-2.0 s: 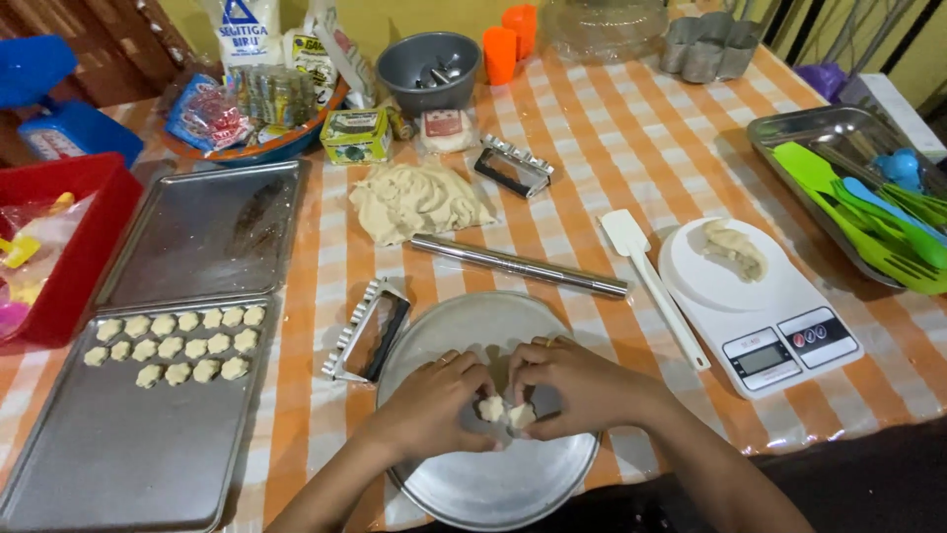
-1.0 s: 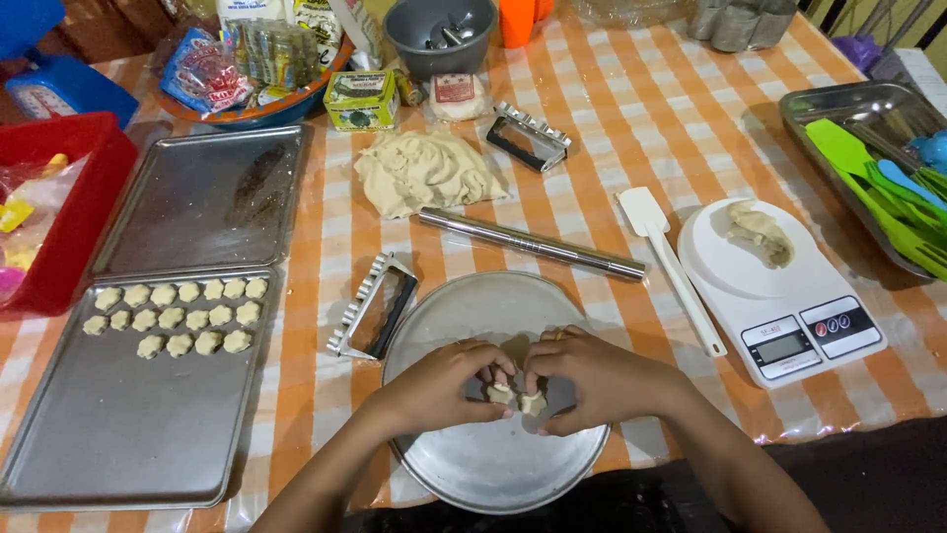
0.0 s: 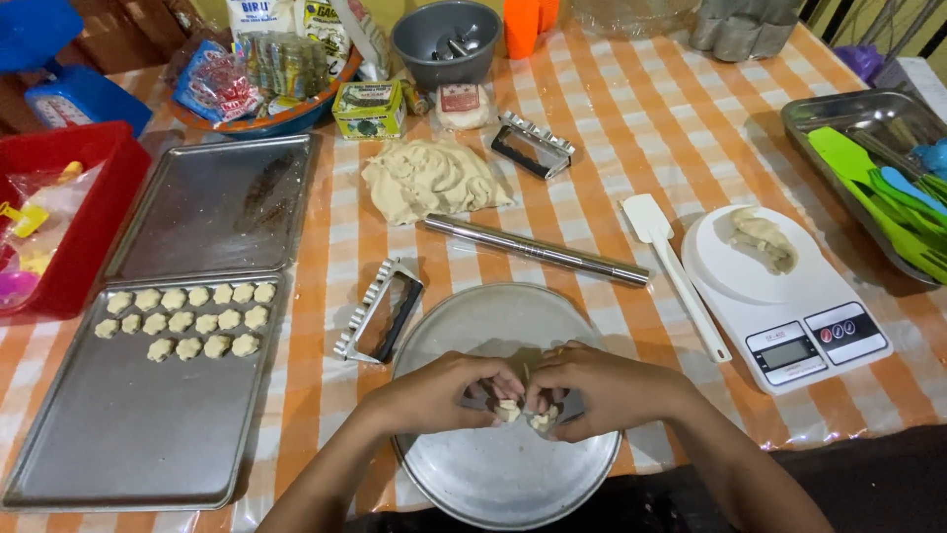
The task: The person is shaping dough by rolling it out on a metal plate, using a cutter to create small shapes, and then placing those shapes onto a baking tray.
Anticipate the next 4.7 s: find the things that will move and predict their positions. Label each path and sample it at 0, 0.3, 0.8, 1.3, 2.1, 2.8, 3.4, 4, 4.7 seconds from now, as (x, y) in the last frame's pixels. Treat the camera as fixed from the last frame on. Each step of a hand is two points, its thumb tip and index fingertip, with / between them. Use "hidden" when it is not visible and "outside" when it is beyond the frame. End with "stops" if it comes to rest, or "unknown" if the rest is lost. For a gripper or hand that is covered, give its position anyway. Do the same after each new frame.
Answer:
flower-shaped dough piece: (507, 410) (506, 411) (507, 416) (500, 419) (284, 287) (196, 307) (479, 314) (502, 332) (508, 341)
flower-shaped dough piece: (540, 419) (546, 421) (550, 427) (548, 423) (539, 348) (532, 328) (537, 318) hidden hidden
left hand: (500, 424)/(522, 400) (499, 420)/(514, 397) (501, 423)/(513, 406) (504, 418)/(513, 393) (295, 299)/(284, 272) (212, 323)/(206, 305) (486, 340)/(484, 295) (510, 354)/(501, 311) (515, 363)/(505, 325)
right hand: (547, 440)/(537, 421) (550, 441)/(533, 431) (549, 439)/(543, 439) (549, 426)/(531, 418) (543, 357)/(526, 343) (537, 334)/(528, 322) (528, 346)/(523, 308) (517, 356)/(511, 318) (521, 359)/(513, 332)

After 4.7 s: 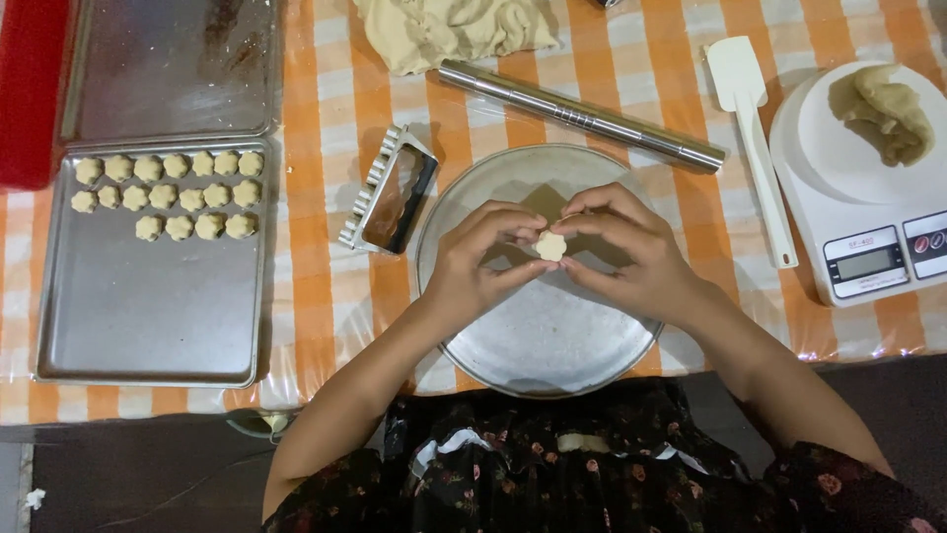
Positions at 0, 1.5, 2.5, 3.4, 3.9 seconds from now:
flower-shaped dough piece: (550, 246) (544, 251) (64, 233) (90, 204) (90, 204)
flower-shaped dough piece: hidden (593, 231) hidden (597, 212) (547, 245)
left hand: (552, 264)/(544, 221) (547, 269)/(551, 231) (86, 228)/(78, 231) (116, 199)/(73, 156) (542, 262)/(547, 232)
right hand: (559, 258)/(553, 228) (582, 249)/(575, 226) (588, 239)/(583, 220) (607, 221)/(601, 195) (560, 260)/(555, 229)

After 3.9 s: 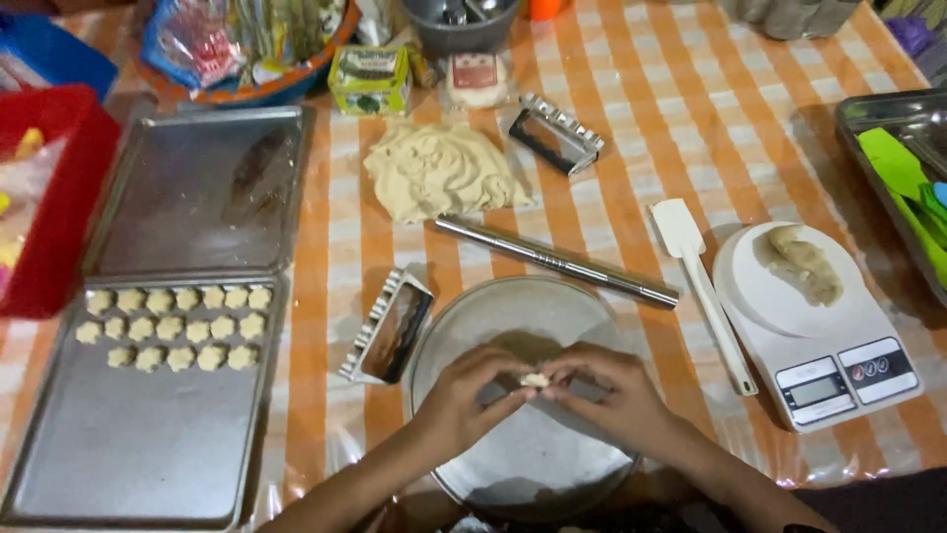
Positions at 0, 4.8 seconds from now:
left hand: (530, 397)/(533, 369) (81, 335)/(51, 342)

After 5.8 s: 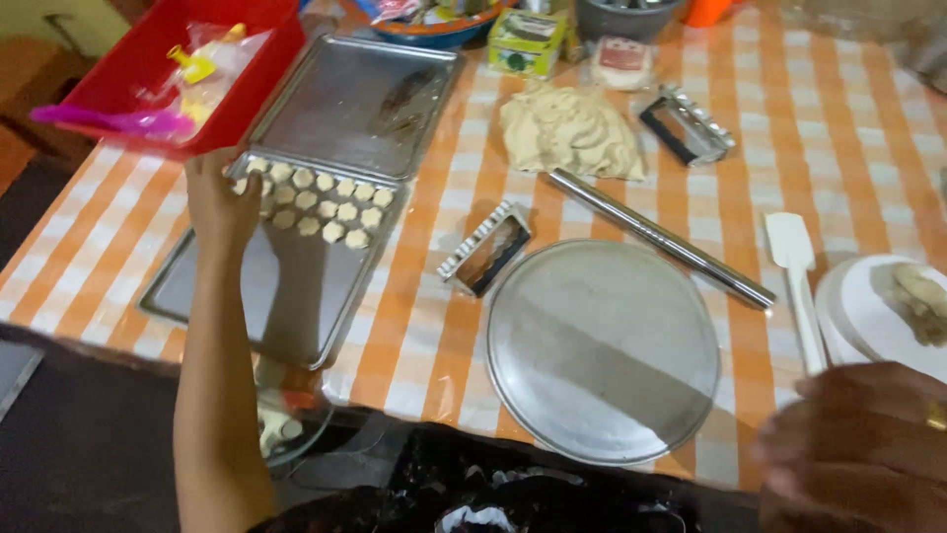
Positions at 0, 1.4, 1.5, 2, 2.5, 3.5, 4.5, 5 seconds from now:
small lump of dough: (922, 301) (922, 301) (922, 301) (922, 301) (936, 312) (615, 98) (570, 139) (594, 171)
left hand: (254, 176)/(243, 143) (596, 150)/(581, 107) (590, 147)/(578, 106) (596, 194)/(581, 134) (566, 208)/(575, 176) (532, 188)/(530, 163) (541, 186)/(536, 140) (566, 232)/(582, 159)
right hand: outside/(763, 472) outside outside (937, 278)/outside (894, 286)/(914, 263) (606, 75)/(613, 66) (568, 153)/(569, 133) (587, 178)/(576, 160)

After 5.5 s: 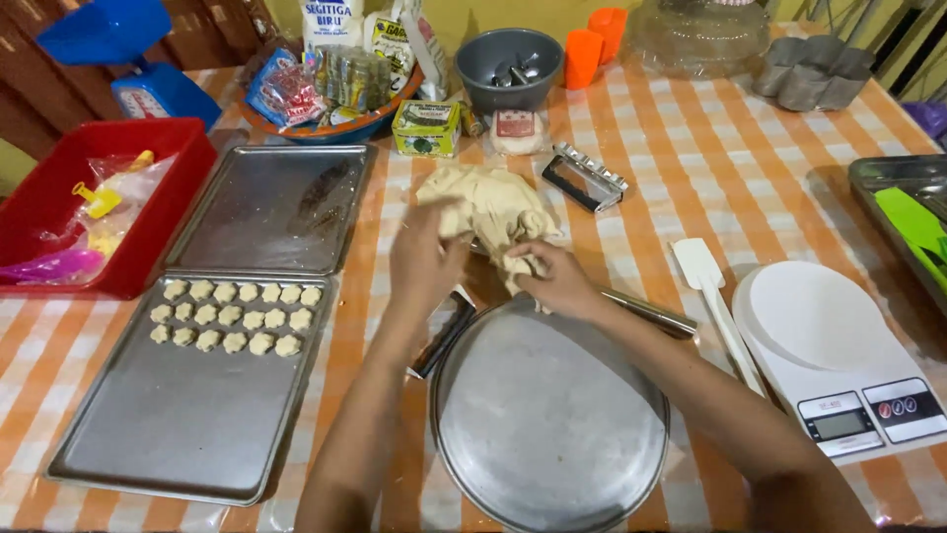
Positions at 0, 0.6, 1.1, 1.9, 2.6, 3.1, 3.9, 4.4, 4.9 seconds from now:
small lump of dough: (518, 266) (528, 267) (520, 272) (527, 271) (524, 270) (522, 270) (529, 259) (519, 256) (517, 247)
left hand: (462, 242)/(457, 203) (435, 200)/(436, 197) (480, 207)/(451, 194) (468, 252)/(465, 252) (528, 300)/(524, 285) (526, 228)/(540, 218) (491, 228)/(506, 212) (484, 257)/(528, 215) (507, 262)/(505, 243)
right hand: (518, 281)/(505, 255) (520, 285)/(509, 257) (515, 285)/(504, 258) (517, 284)/(505, 260) (507, 292)/(501, 264) (518, 281)/(519, 271) (520, 268)/(518, 256) (525, 269)/(515, 260) (526, 262)/(518, 257)

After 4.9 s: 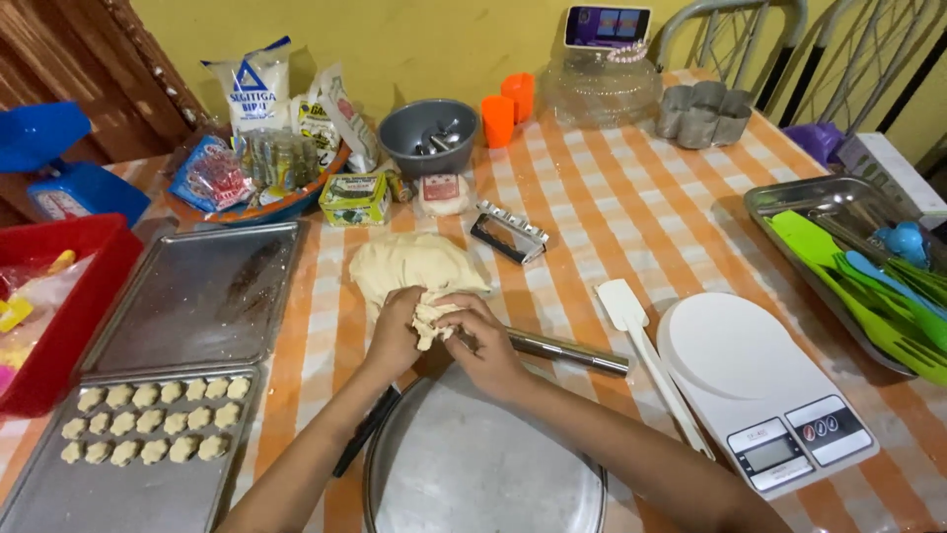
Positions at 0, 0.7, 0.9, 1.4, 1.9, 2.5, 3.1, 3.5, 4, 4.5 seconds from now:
small lump of dough: (432, 318) (431, 339) (437, 352) (440, 398) (444, 368) (416, 397) (423, 413) (410, 406) (395, 411) (406, 415)
left hand: (438, 327)/(435, 308) (440, 349)/(438, 320) (440, 358)/(439, 324) (443, 384)/(442, 341) (439, 422)/(425, 297) (459, 432)/(447, 341) (462, 434)/(429, 361) (451, 429)/(432, 337) (435, 443)/(421, 363) (380, 381)/(418, 353)
right hand: (446, 331)/(436, 327) (443, 363)/(433, 348) (428, 398)/(441, 365) (443, 430)/(452, 428) (434, 350)/(435, 316) (444, 455)/(397, 416) (446, 484)/(426, 348) (451, 458)/(440, 367) (449, 478)/(434, 394) (420, 450)/(409, 396)

